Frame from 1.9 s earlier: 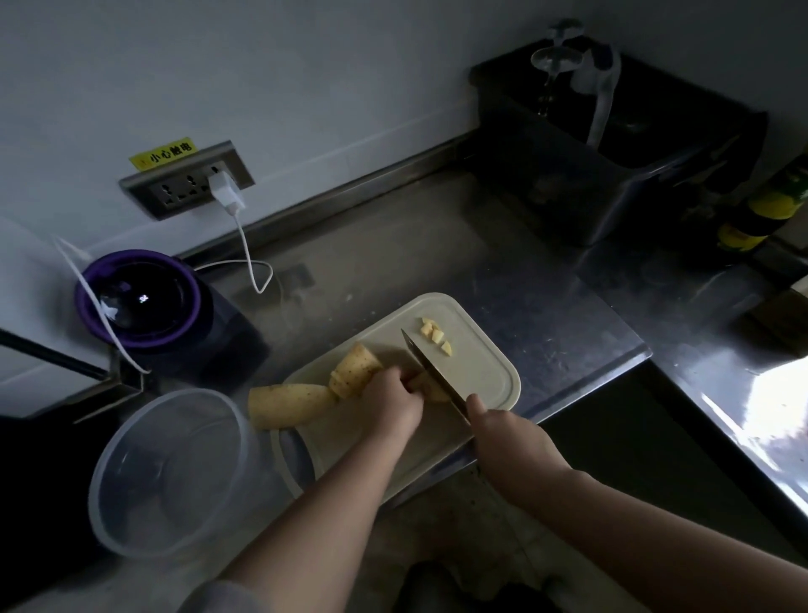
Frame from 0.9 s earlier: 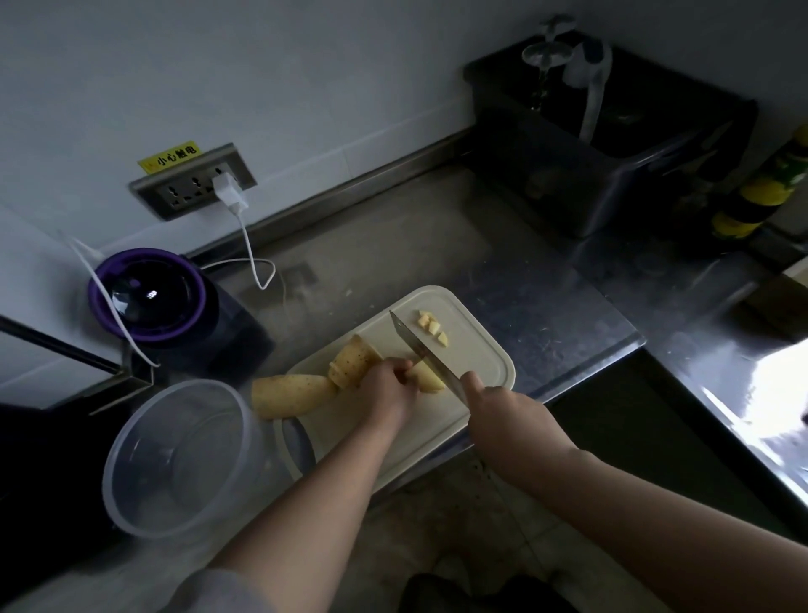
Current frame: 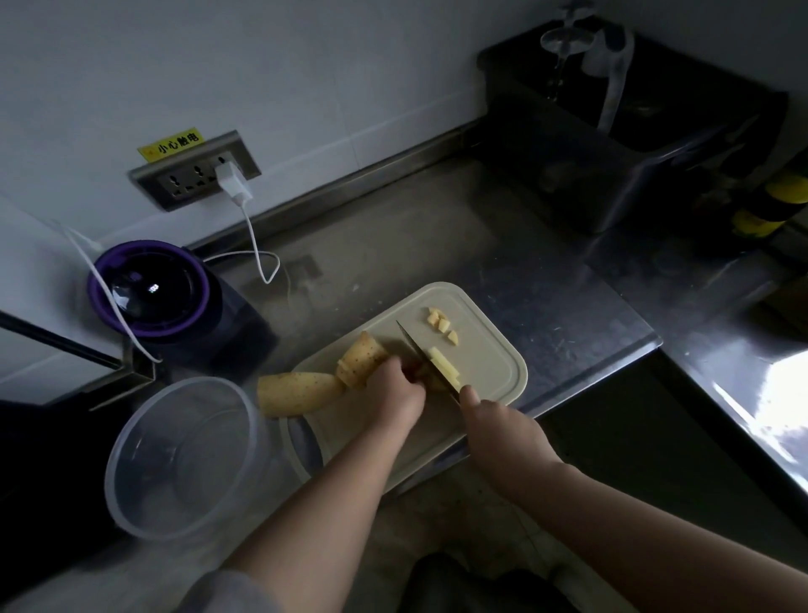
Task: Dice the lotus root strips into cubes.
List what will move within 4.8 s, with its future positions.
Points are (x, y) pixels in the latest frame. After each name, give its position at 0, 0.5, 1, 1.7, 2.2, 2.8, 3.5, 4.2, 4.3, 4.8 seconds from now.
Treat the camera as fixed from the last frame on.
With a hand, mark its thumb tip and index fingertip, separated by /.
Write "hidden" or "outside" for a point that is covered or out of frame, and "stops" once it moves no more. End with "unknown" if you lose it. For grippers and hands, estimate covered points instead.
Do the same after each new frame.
steel kitchen knife: (431, 363) (428, 361) (423, 363) (425, 361) (421, 360) (433, 334) (462, 364) (455, 378) (460, 376) (475, 364)
pale yellow lotus root slice: (438, 372) (434, 372) (435, 369) (435, 370) (436, 369) (433, 376) (437, 371) (428, 395) (429, 395) (433, 390)
left hand: (412, 378)/(403, 358) (416, 377)/(417, 368) (417, 376)/(418, 371) (419, 378)/(419, 371) (415, 381)/(413, 369) (412, 375)/(407, 358) (425, 379)/(416, 336) (435, 403)/(399, 362) (436, 403)/(404, 364) (437, 406)/(417, 359)
right hand: (465, 426)/(454, 377) (472, 418)/(456, 377) (459, 420)/(449, 371) (458, 417)/(449, 372) (454, 419)/(443, 377) (477, 389)/(459, 361) (499, 414)/(488, 379) (504, 396)/(493, 385) (504, 394)/(494, 384) (523, 376)/(511, 366)

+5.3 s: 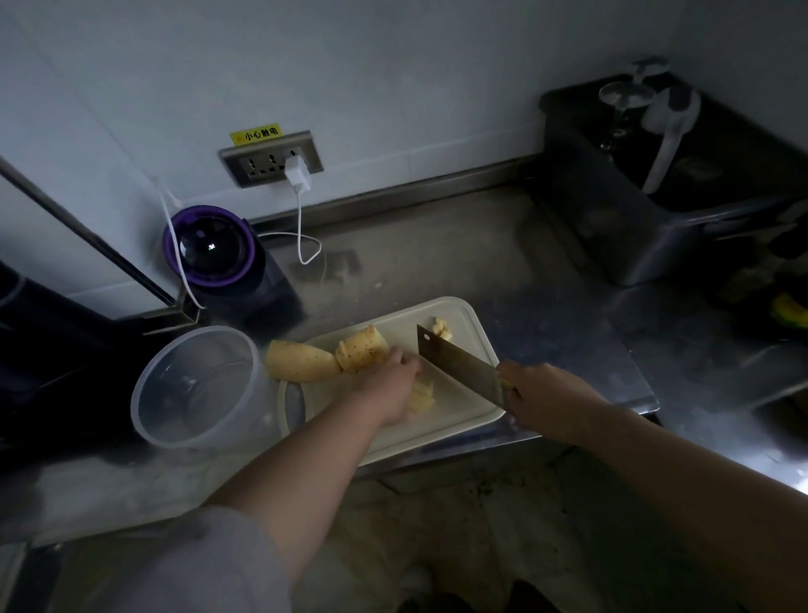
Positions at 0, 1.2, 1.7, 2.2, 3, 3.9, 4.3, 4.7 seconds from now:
pale yellow lotus root slice: (420, 396) (420, 395) (422, 395) (419, 397) (413, 389) (414, 388) (417, 385) (428, 374)
left hand: (412, 407)/(420, 359) (415, 411)/(425, 362) (416, 410)/(427, 364) (418, 410)/(428, 370) (417, 413)/(400, 366) (395, 385)/(394, 368) (425, 402)/(408, 364) (441, 393)/(417, 355)
right hand: (500, 385)/(494, 377) (493, 375)/(482, 361) (491, 378)/(480, 363) (494, 383)/(482, 368) (484, 396)/(474, 379) (486, 397)/(476, 389) (486, 401)/(476, 386) (492, 395)/(482, 381)

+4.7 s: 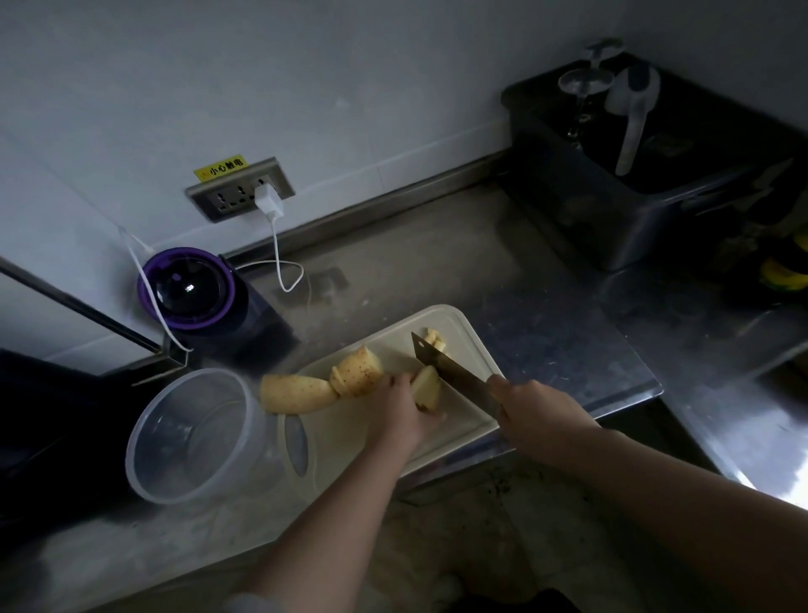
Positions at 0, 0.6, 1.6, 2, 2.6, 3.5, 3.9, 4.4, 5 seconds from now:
steel kitchen knife: (457, 375) (472, 362) (481, 360) (486, 361) (481, 378) (482, 375) (484, 400) (459, 382) (436, 379)
pale yellow lotus root slice: (427, 388) (429, 389) (443, 378) (447, 371) (446, 377) (427, 385) (429, 381) (425, 387) (422, 391)
left hand: (443, 406)/(414, 370) (431, 399)/(421, 370) (450, 383)/(437, 353) (443, 370)/(441, 352) (439, 398)/(439, 390) (441, 393)/(408, 345) (423, 388)/(414, 352) (428, 401)/(413, 359) (424, 399)/(415, 376)
right hand: (494, 403)/(482, 389) (516, 396)/(498, 374) (530, 389)/(515, 380) (536, 386)/(519, 376) (539, 402)/(514, 385) (531, 405)/(514, 388) (532, 434)/(516, 417) (497, 420)/(485, 395) (481, 430)/(463, 388)

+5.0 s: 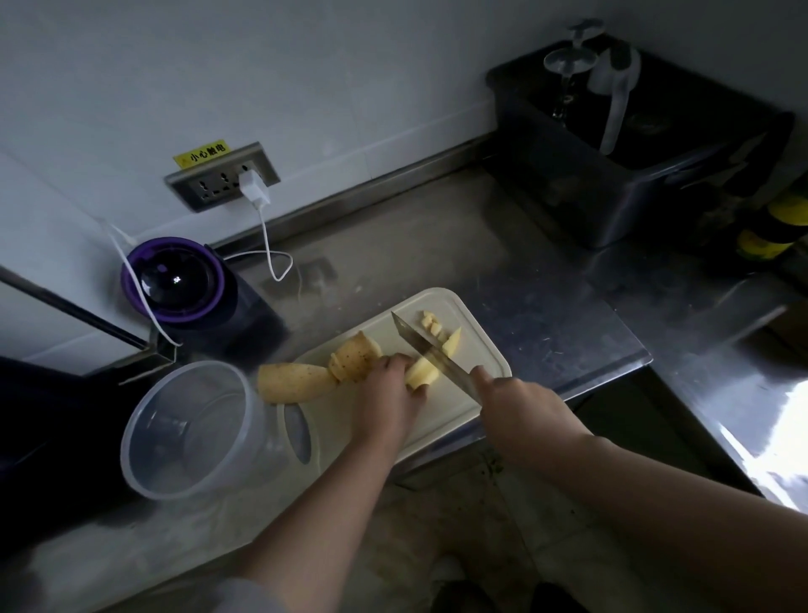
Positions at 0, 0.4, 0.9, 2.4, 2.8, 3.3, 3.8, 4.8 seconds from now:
steel kitchen knife: (438, 358) (429, 364) (426, 368) (421, 371) (414, 374) (432, 359) (456, 354) (430, 343)
pale yellow lotus root slice: (423, 372) (424, 374) (424, 370) (423, 369) (423, 366) (416, 376) (412, 357) (431, 327)
left hand: (425, 379)/(414, 357) (421, 380)/(416, 367) (415, 375)/(413, 364) (417, 386)/(413, 378) (404, 382)/(404, 371) (421, 382)/(419, 368) (391, 352)/(387, 334) (375, 356)/(374, 329)
right hand: (485, 404)/(465, 365) (474, 418)/(456, 372) (471, 423)/(456, 381) (463, 418)/(449, 376) (454, 424)/(441, 379) (469, 399)/(455, 367) (501, 376)/(497, 378) (467, 354)/(456, 349)

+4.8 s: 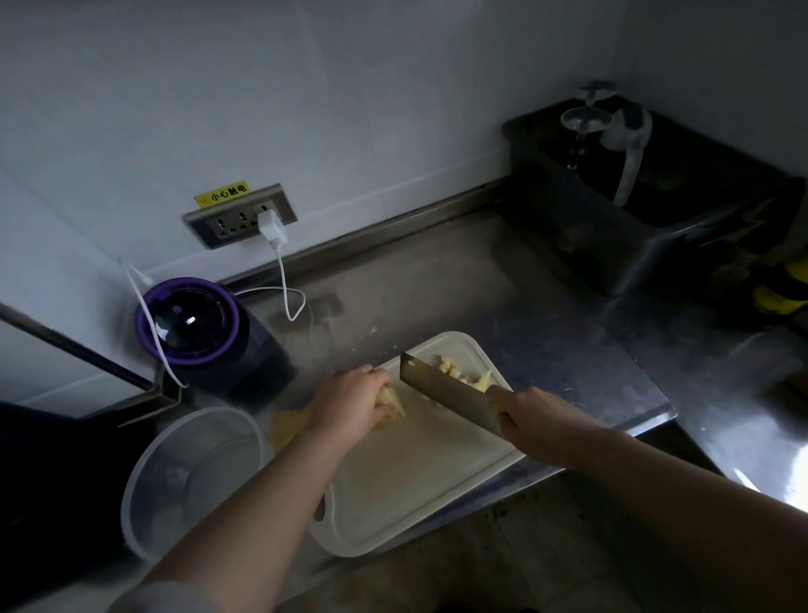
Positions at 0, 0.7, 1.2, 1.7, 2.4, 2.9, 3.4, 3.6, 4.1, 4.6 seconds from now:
steel kitchen knife: (452, 393) (450, 398) (450, 393) (455, 423) (447, 426) (455, 426) (449, 425) (450, 426) (442, 425) (437, 429)
thick lotus root piece: (386, 404) (395, 398) (401, 441) (406, 448) (434, 434) stops
left hand: (394, 404)/(393, 375) (404, 378)/(401, 368) (396, 428)/(393, 438) (427, 459)/(400, 430) (438, 444)/(419, 428) (424, 442)/(415, 417) (422, 436)/(416, 409) (424, 442)/(416, 411) (427, 433)/(418, 416) (426, 433)/(418, 419)
right hand: (492, 406)/(478, 399) (488, 410)/(473, 400) (486, 412)/(472, 398) (490, 450)/(482, 445) (489, 479)/(470, 444) (493, 477)/(478, 440) (483, 486)/(470, 439) (481, 489)/(469, 446) (489, 481)/(470, 435) (475, 492)/(464, 446)

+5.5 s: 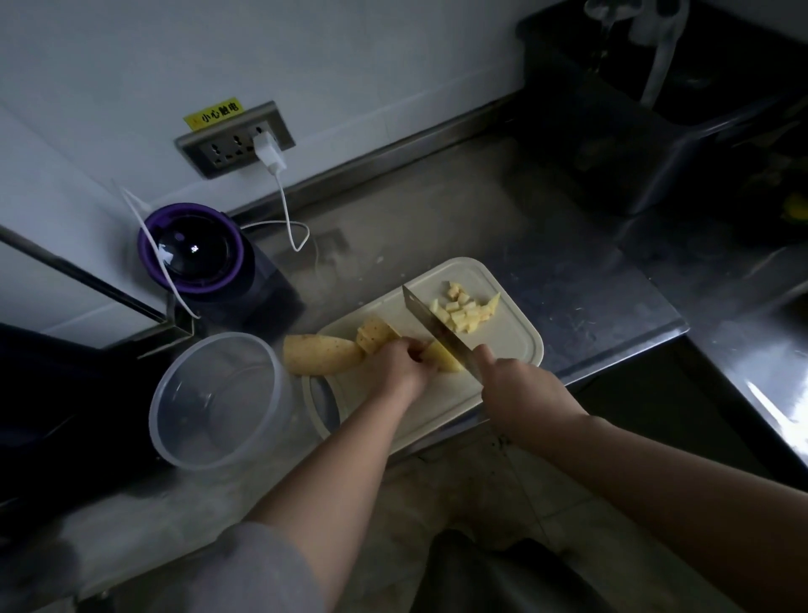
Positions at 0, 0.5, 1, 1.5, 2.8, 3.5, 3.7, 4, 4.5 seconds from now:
steel kitchen knife: (443, 332) (435, 344) (433, 344) (428, 342) (443, 343) (425, 346) (425, 347) (425, 348) (430, 344)
left hand: (439, 356)/(430, 346) (431, 358)/(425, 349) (419, 357)/(416, 346) (423, 357)/(418, 349) (396, 278)/(402, 263) (426, 356)/(427, 360) (425, 358)/(424, 357) (421, 358)/(416, 350) (422, 356)/(423, 360)
right hand: (486, 385)/(469, 353) (473, 402)/(462, 358) (467, 400)/(458, 363) (467, 396)/(456, 363) (483, 388)/(463, 346) (466, 399)/(455, 359) (466, 402)/(453, 360) (460, 402)/(450, 362) (471, 399)/(455, 363)

